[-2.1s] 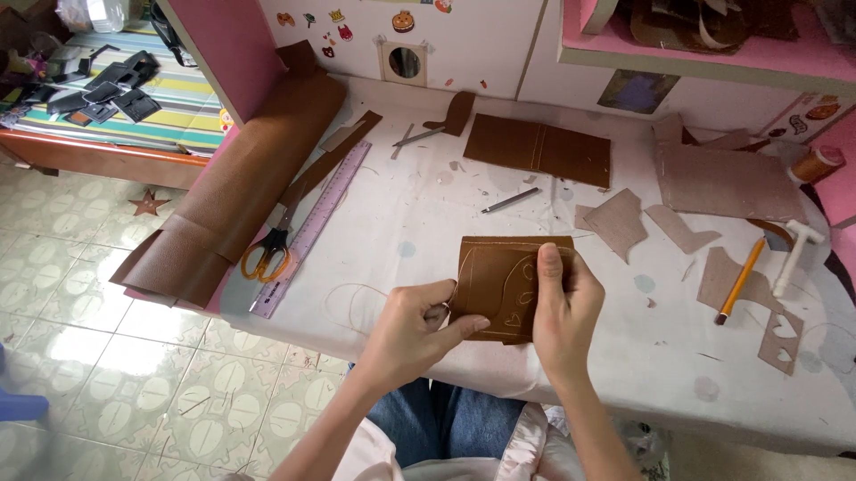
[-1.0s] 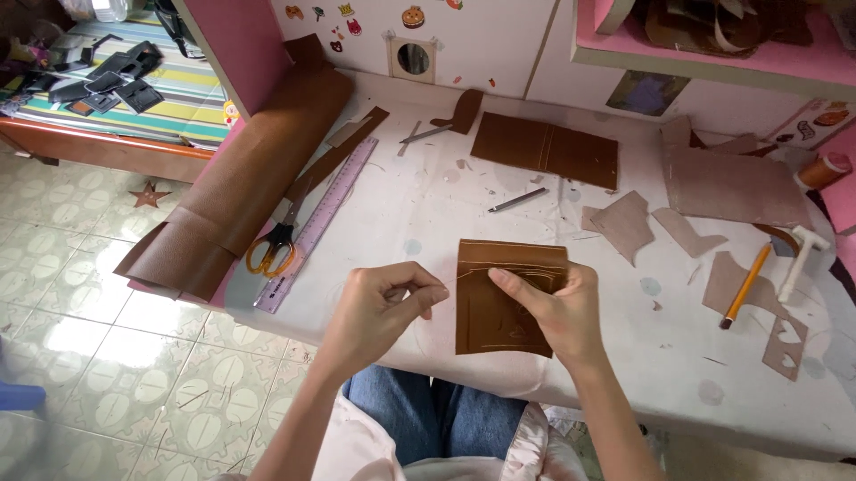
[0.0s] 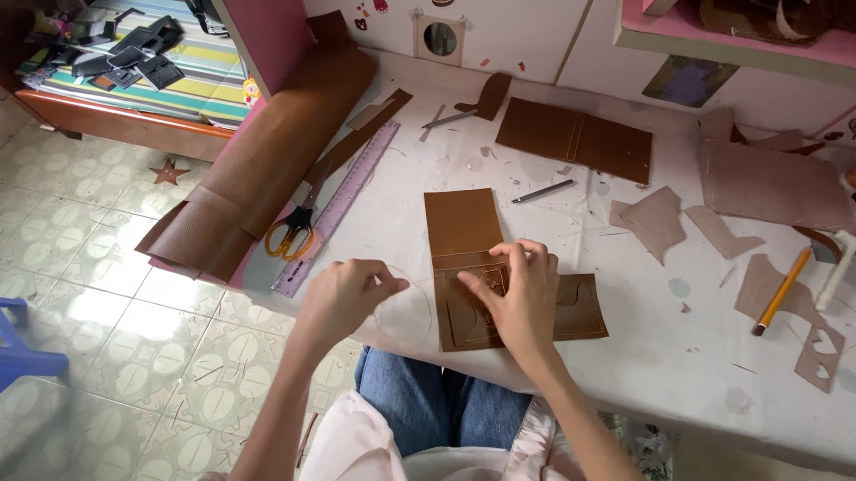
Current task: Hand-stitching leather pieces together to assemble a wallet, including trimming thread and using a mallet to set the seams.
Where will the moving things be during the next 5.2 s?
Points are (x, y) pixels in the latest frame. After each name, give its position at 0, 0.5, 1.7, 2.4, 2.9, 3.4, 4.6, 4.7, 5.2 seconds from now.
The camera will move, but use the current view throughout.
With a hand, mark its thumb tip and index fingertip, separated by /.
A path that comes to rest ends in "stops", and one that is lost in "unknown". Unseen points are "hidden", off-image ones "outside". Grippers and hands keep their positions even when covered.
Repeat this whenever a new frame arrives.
needle with tan thread: (407, 283) hidden (441, 291) (439, 292) (440, 289) (440, 275) (447, 276) stops
left hand: (393, 285)/(388, 294) (269, 211)/(275, 178) (452, 326)/(448, 281) (447, 329)/(447, 279) (437, 320)/(444, 275) (431, 276)/(429, 282) (431, 274)/(419, 285) (429, 273)/(422, 281) (427, 276)/(423, 279)
right hand: (467, 274)/(494, 258) (480, 303)/(469, 275) (480, 326)/(472, 284) (503, 328)/(490, 295) (473, 300)/(461, 285) (473, 303)/(460, 288) (476, 294)/(468, 286) (484, 288)/(486, 265) (448, 275)/(474, 274)

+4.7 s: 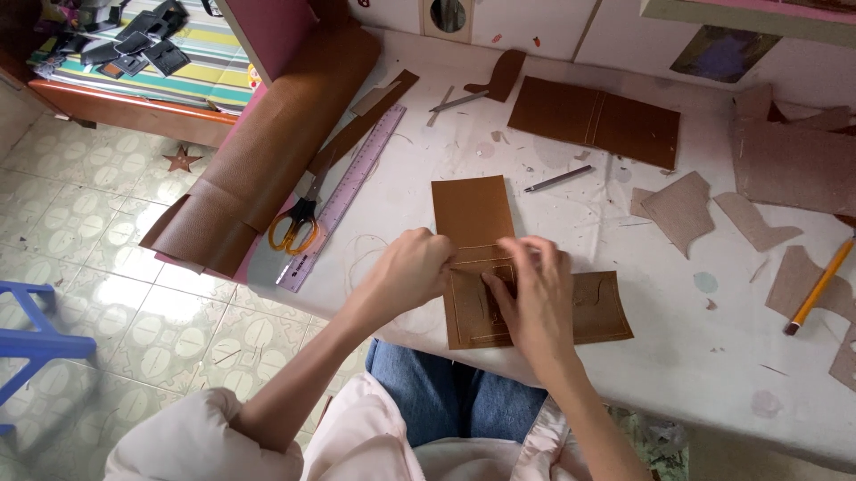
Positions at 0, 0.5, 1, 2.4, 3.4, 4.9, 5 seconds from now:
long brown leather wallet panel with stitched pocket: (477, 259) (479, 261) (475, 263) (500, 296) (647, 262) (581, 303) (579, 304)
needle with tan thread: (453, 267) (457, 264) (455, 267) (467, 298) (166, 247) (568, 299) (566, 300)
left hand: (436, 266)/(428, 275) (434, 269)/(431, 272) (434, 270)/(423, 285) (441, 256)/(459, 272) (116, 218)/(106, 226) (545, 305)/(561, 292) (545, 303)/(561, 290)
right hand: (494, 282)/(497, 258) (455, 270)/(483, 268) (460, 273)/(486, 291) (487, 289)/(485, 271) (646, 279)/(639, 257) (579, 276)/(562, 284) (577, 276)/(560, 283)

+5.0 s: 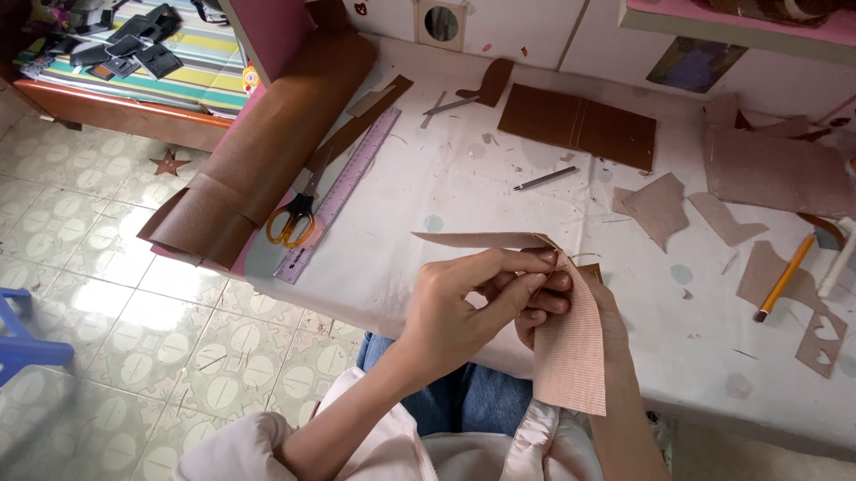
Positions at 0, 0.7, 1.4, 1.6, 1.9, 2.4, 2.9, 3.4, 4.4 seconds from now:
long brown leather wallet panel with stitched pocket: (564, 287) (564, 286) (558, 277) (562, 283) (571, 282) (593, 279) (578, 283) (567, 289) (553, 286)
needle with tan thread: (552, 271) (548, 267) (528, 270) (525, 276) (521, 278) (529, 268) (524, 270) (524, 275) (529, 277)
left hand: (534, 275)/(548, 262) (531, 272)/(547, 257) (518, 266)/(536, 259) (517, 264)/(534, 262) (510, 265)/(534, 270) (508, 275)/(526, 286) (503, 276)/(515, 291) (512, 269)/(515, 278) (521, 271)/(527, 272)
right hand: (562, 261)/(546, 269) (550, 256)/(538, 262) (558, 262)/(554, 264) (554, 263)/(559, 257) (552, 271)/(568, 249) (558, 276)/(577, 257) (548, 279)/(564, 256) (542, 278)/(561, 246) (527, 278)/(535, 253)

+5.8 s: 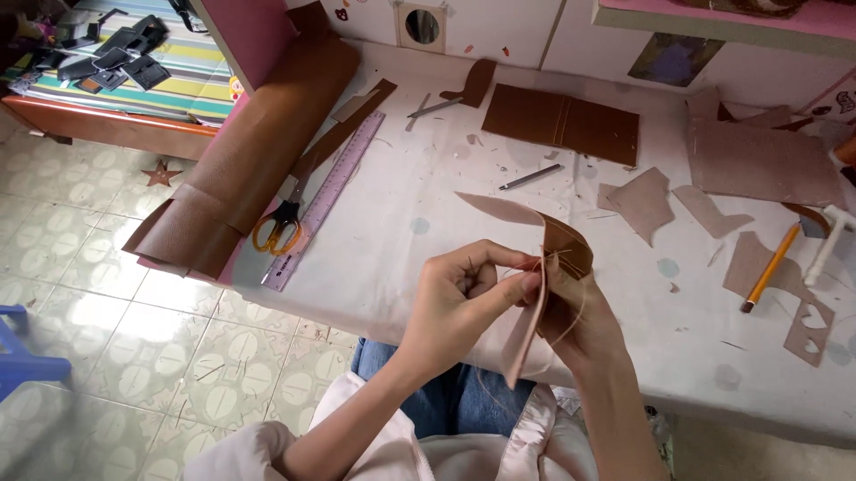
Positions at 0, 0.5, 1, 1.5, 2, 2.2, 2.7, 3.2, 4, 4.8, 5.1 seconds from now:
long brown leather wallet panel with stitched pocket: (555, 265) (534, 274) (575, 253) (554, 249) (497, 227) (458, 242) (467, 254) stops
small square brown leather pocket piece: hidden hidden (548, 318) (548, 318) (548, 318) (548, 318) (550, 308) (587, 316) stops
slim metal stitching punch: (530, 176) (530, 176) (530, 176) (530, 176) (530, 176) (530, 176) (530, 176) (530, 176) (486, 196) (429, 237) (427, 242)
white mallet: (827, 242) (827, 242) (827, 242) (827, 242) (827, 242) (827, 242) (827, 242) (827, 242) outside (434, 318) (439, 304)
needle with tan thread: (548, 259) (487, 243) (519, 263) (483, 348) hidden hidden hidden (458, 144) (404, 157) stops
left hand: (538, 280)/(535, 263) (469, 247)/(476, 245) (510, 275)/(512, 267) (490, 338)/(500, 339) (54, 131)/(77, 127) unknown
right hand: (550, 258)/(549, 252) (533, 256)/(529, 239) (522, 259)/(561, 233) (535, 233)/(545, 238) (481, 259)/(485, 212) (462, 262)/(480, 219) (548, 288)/(552, 272) (647, 295)/(644, 298) (837, 255)/(839, 277) (484, 324)/(474, 324) (480, 318)/(477, 317)

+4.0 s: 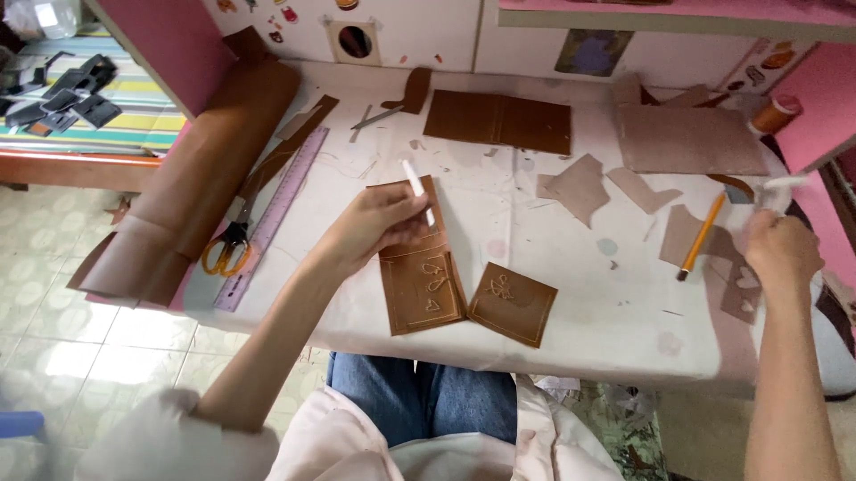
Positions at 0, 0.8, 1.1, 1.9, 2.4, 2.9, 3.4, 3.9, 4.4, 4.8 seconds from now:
slim metal stitching punch: (419, 192) (372, 238) (368, 243) (377, 243) (374, 243) (371, 257) (393, 263) stops
white mallet: (778, 198) (368, 311) (371, 297) (380, 271) (408, 243) (523, 223) (448, 216) (439, 219) (436, 219) (432, 228)
left hand: (424, 197)/(432, 206) (378, 246)/(373, 252) (377, 255)/(371, 262) (375, 275)/(377, 260) (375, 265)/(376, 257) (372, 276)/(371, 276) (414, 318)/(385, 284) stops
right hand: (762, 216)/(769, 237) (432, 316)/(424, 317) (427, 310)/(426, 310) (426, 293)/(431, 294) (451, 285)/(439, 277) (552, 276)/(539, 282) (451, 282)/(472, 279) (449, 293)/(473, 285) (451, 302)/(479, 284) (443, 307)/(466, 292)

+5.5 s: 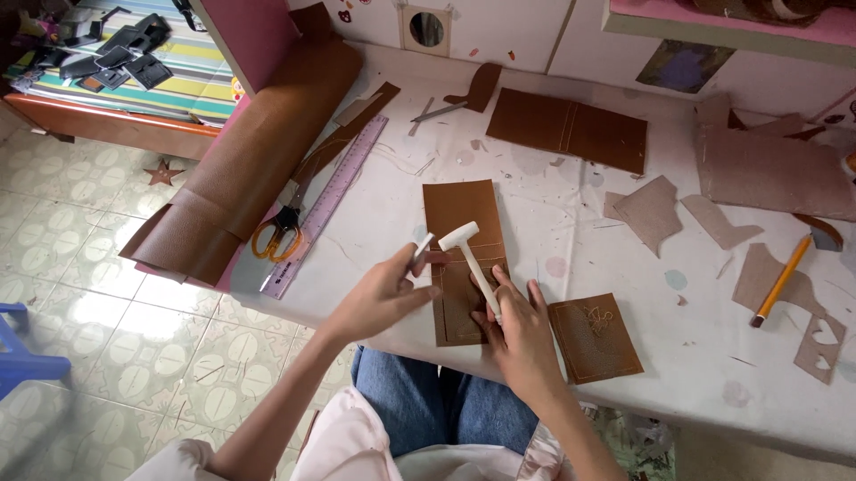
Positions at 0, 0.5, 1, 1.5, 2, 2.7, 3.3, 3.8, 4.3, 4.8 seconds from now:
slim metal stitching punch: (419, 251) (399, 214) (424, 226) (430, 230) (434, 233) (445, 240) stops
white mallet: (472, 262) (472, 261) (474, 262) (473, 263) (472, 263) (478, 258) (564, 243) (607, 227) (506, 249) (507, 248)
left hand: (438, 291)/(414, 282) (401, 221)/(421, 219) (432, 234)/(442, 243) (433, 243)/(440, 253) (434, 246)/(433, 261) (438, 251)/(443, 263) (443, 250)/(449, 263) (440, 254)/(443, 266) stops
right hand: (486, 322)/(482, 301) (479, 317)/(484, 291) (475, 315)/(495, 324) (477, 316)/(496, 322) (477, 316)/(496, 322) (476, 315)/(496, 319) (599, 285)/(581, 304) (618, 296)/(605, 315) (500, 326)/(531, 309) (500, 328)/(536, 308)

